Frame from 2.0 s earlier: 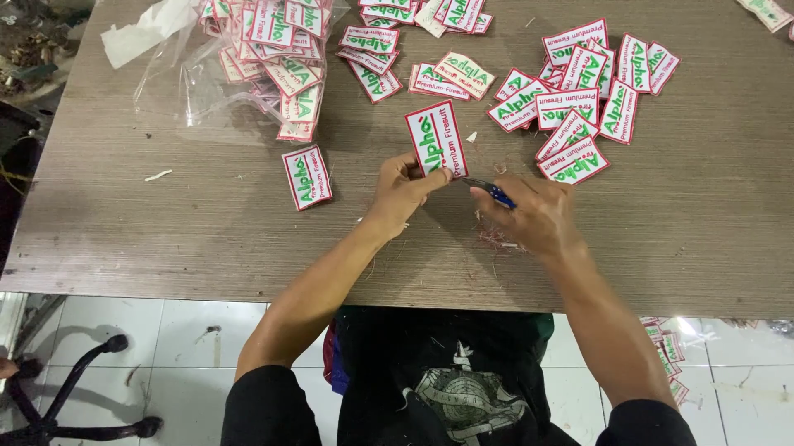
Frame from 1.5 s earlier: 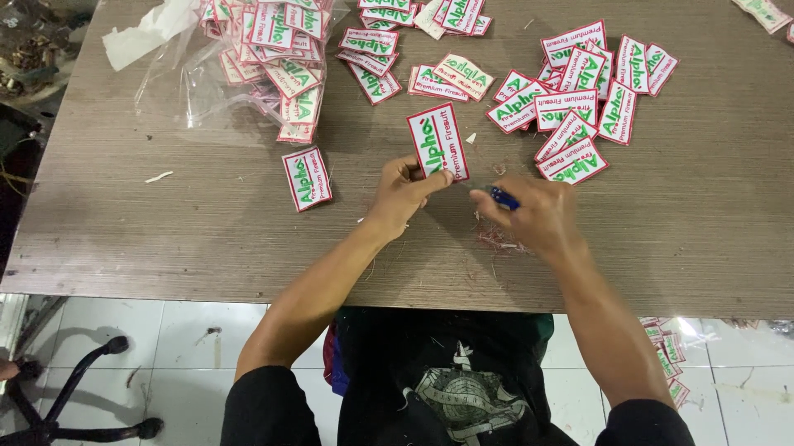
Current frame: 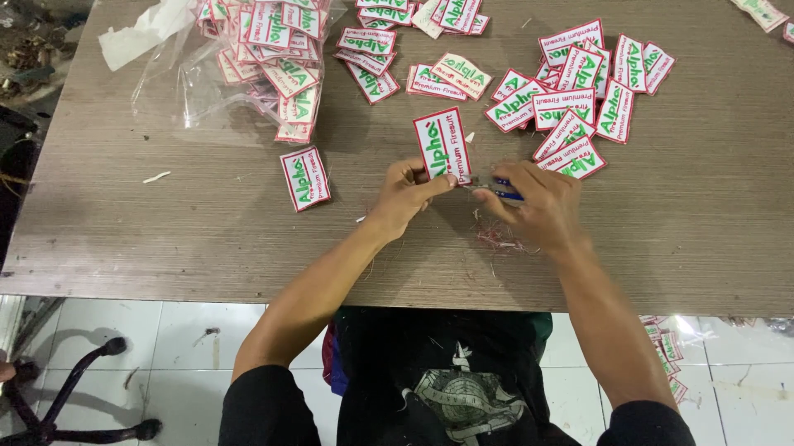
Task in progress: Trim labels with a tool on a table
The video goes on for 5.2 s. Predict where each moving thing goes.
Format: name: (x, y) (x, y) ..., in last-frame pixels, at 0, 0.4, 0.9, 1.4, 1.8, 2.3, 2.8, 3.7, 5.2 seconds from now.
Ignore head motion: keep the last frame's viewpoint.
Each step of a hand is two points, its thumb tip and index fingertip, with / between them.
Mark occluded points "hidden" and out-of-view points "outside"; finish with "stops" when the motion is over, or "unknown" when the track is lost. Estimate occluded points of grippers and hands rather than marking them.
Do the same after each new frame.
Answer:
blue-handled thread snips: (496, 188) (516, 182) (510, 185) (509, 183) (523, 171) (519, 174) (507, 191) (510, 197) hidden
red-bordered Alpha label: (442, 149) (467, 174) (468, 184) (466, 186) (462, 185) (461, 183) (465, 180) (477, 174) (606, 95)
left hand: (462, 178)/(450, 177) (474, 203)/(466, 197) (418, 139)/(454, 147) (442, 156)/(460, 195) (469, 186)/(447, 210) (473, 180)/(455, 207) (460, 199)/(463, 173) (422, 156)/(456, 177) (450, 101)/(457, 96)
right hand: (475, 187)/(496, 176) (484, 183)/(501, 170) (484, 175)/(488, 192) (484, 174)/(486, 193) (501, 162)/(490, 175) (501, 163)/(490, 177) (484, 184)/(488, 175) (485, 194)/(490, 182) (524, 113)/(518, 85)

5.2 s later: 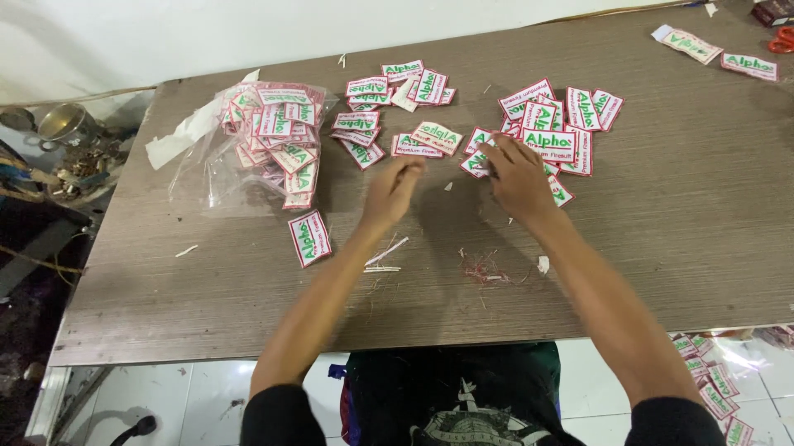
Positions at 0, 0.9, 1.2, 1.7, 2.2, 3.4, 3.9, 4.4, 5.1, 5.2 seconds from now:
blue-handled thread snips: hidden (489, 185) (470, 209) (473, 223) (486, 217) (470, 218) (482, 219) (480, 217) (494, 205) (493, 215)
red-bordered Alpha label: (548, 145) (606, 160) stops
red-bordered Alpha label with cream back: (437, 136) (438, 173) (434, 207) (435, 225) (437, 222) (449, 226) (452, 232) (449, 229) (453, 237) (449, 237)
left hand: (420, 166)/(427, 161) (431, 174)/(427, 172) (417, 195)/(411, 192) (400, 190)/(404, 194) (430, 212)/(425, 204) (441, 212)/(443, 202) (447, 216)/(449, 207) (398, 204)/(384, 182) (453, 229)/(452, 218) (447, 228)/(448, 218)
right hand: (489, 167)/(480, 145) (465, 175)/(463, 168) (451, 216)/(454, 211) (455, 231)/(459, 232) (471, 215)/(472, 205) (457, 219)/(469, 208) (456, 217)/(472, 201) (452, 216)/(463, 199) (461, 204)/(465, 203) (461, 211)/(464, 203)

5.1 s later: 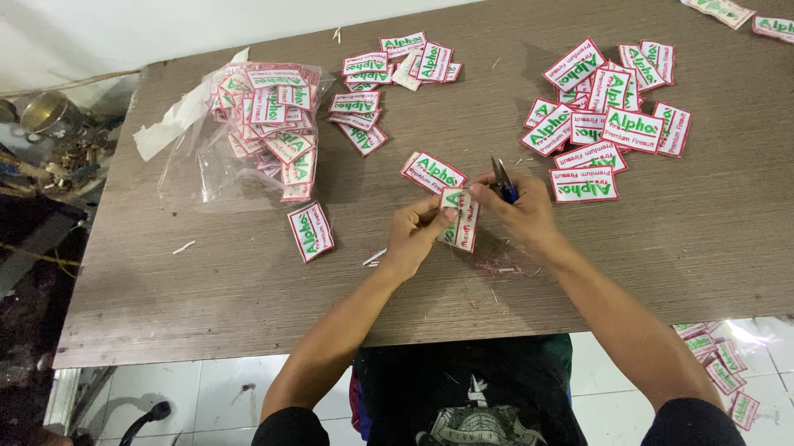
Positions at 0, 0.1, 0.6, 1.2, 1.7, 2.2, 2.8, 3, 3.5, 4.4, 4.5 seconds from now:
blue-handled thread snips: (504, 183) (502, 194) (489, 198) (494, 195) (484, 203) (512, 184) (512, 172) (495, 188) (466, 207) (517, 174) (524, 171)
red-bordered Alpha label with cream back: (459, 219) (455, 219) (443, 217) (459, 226) (451, 226) (471, 195) (464, 186) (456, 188) (450, 178) (465, 180) (473, 174)
left hand: (459, 211)/(458, 198) (452, 210)/(454, 199) (440, 195)/(446, 193) (460, 207)/(460, 204) (449, 205)/(452, 201) (467, 234)/(467, 226) (434, 199)/(435, 192) (425, 193)/(428, 188) (422, 192)/(424, 190) (436, 205)/(436, 197) (404, 191)/(411, 178)
right hand: (467, 184)/(472, 182) (468, 190)/(471, 182) (472, 205)/(480, 197) (464, 200)/(470, 197) (466, 210)/(481, 199) (489, 181)/(492, 180) (491, 172)/(493, 172) (479, 192)/(491, 183) (450, 212)/(467, 199) (484, 175)/(498, 197) (493, 169)/(507, 194)

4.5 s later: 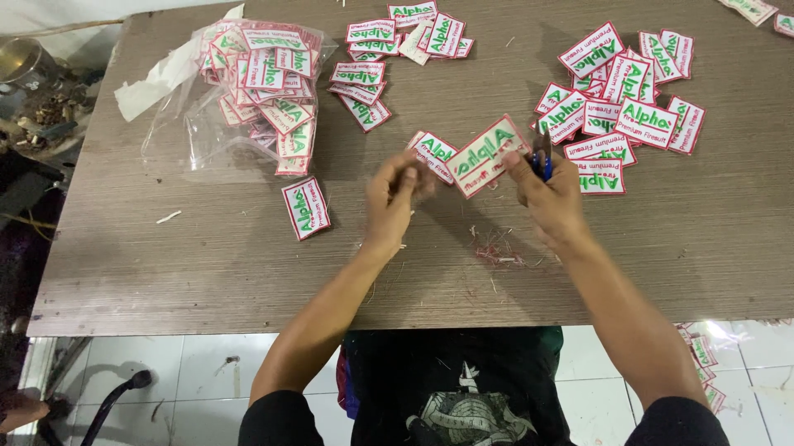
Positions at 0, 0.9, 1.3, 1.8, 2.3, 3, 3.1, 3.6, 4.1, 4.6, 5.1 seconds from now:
blue-handled thread snips: (542, 156) (486, 182) (494, 196) (474, 205) (509, 180) (535, 181) (530, 181) (515, 173) (524, 171) (507, 180) (496, 183)
red-bordered Alpha label with cream back: (488, 156) (454, 172) (450, 169) (454, 171) (452, 174) (464, 171) (467, 172) (461, 180) (468, 158) (452, 197) (441, 200)
left hand: (414, 169)/(421, 155) (445, 183)/(443, 169) (443, 181)/(443, 165) (445, 182)/(443, 166) (440, 184)/(442, 169) (446, 184)/(451, 171) (445, 185)/(449, 172) (452, 188)/(448, 174) (417, 163)/(441, 167) (452, 188)/(450, 184) (445, 183)/(444, 190)
right hand: (509, 152)/(522, 179) (469, 187)/(489, 178) (471, 198)/(488, 189) (462, 208)/(473, 198) (484, 189)/(505, 174) (507, 186)/(504, 172) (504, 171)/(508, 144) (483, 179)/(493, 170) (493, 171)/(493, 171) (476, 183)/(483, 167) (479, 184)/(489, 169)

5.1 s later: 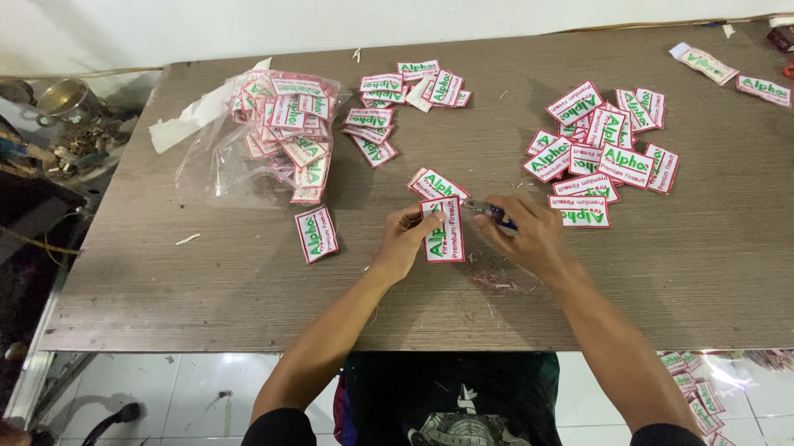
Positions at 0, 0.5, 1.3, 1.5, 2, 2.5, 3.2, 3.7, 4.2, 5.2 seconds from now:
blue-handled thread snips: (493, 214) (487, 221) (483, 223) (486, 225) (533, 198) (527, 203) (496, 222) (508, 215) (497, 223) (475, 226)
red-bordered Alpha label with cream back: (443, 229) (443, 238) (450, 241) (449, 241) (451, 243) (445, 238) (439, 236) (443, 237) (452, 244) (442, 249)
left hand: (447, 214)/(445, 220) (452, 221)/(448, 228) (446, 219)/(449, 219) (447, 221)/(449, 218) (448, 221)/(446, 217) (446, 222)/(444, 215) (436, 228)/(441, 216) (440, 223)/(439, 213) (447, 222)/(449, 226) (448, 234)/(454, 225)
right hand: (477, 215)/(486, 202) (473, 221)/(479, 215) (469, 225)/(482, 216) (470, 223)/(482, 217) (512, 189)/(511, 199) (509, 197)/(510, 209) (480, 217)/(487, 224) (485, 216)/(491, 214) (470, 223)/(475, 226) (472, 229)/(481, 217)

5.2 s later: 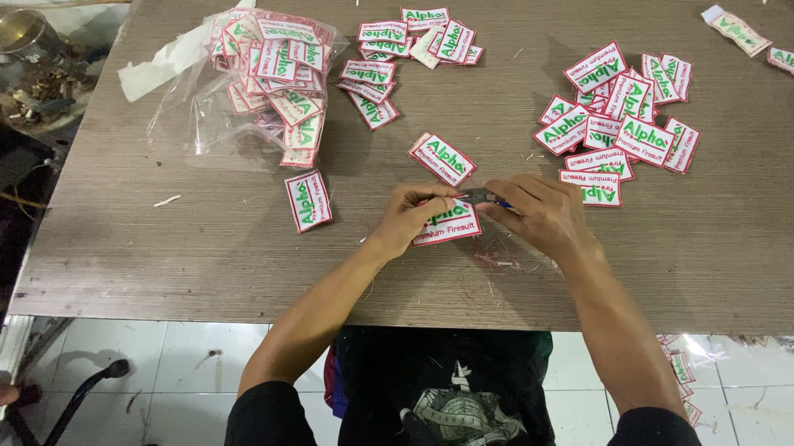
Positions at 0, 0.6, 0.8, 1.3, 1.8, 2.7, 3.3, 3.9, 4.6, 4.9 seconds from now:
blue-handled thread snips: (484, 198) (489, 195) (499, 196) (546, 165) (518, 182) (489, 193) (490, 198) (512, 196) (505, 194) (493, 196)
red-bordered Alpha label with cream back: (445, 222) (444, 222) (455, 221) (499, 162) (463, 172) (464, 211) (463, 216) (469, 221) (460, 211) (453, 207)
left hand: (453, 206)/(459, 196) (456, 210)/(460, 199) (460, 205)/(462, 194) (438, 168)/(455, 193) (444, 176)/(443, 168) (448, 190)/(449, 177) (452, 193)/(454, 184) (455, 199)/(455, 192) (457, 200)/(455, 189) (466, 198)/(456, 171)
right hand: (481, 201)/(491, 189) (486, 197)/(492, 190) (474, 219)/(486, 183) (523, 157)/(525, 179) (496, 181)/(506, 167) (474, 194)/(496, 184) (475, 199)/(491, 192) (488, 187)/(496, 190) (485, 194)/(491, 183) (479, 196)/(497, 187)

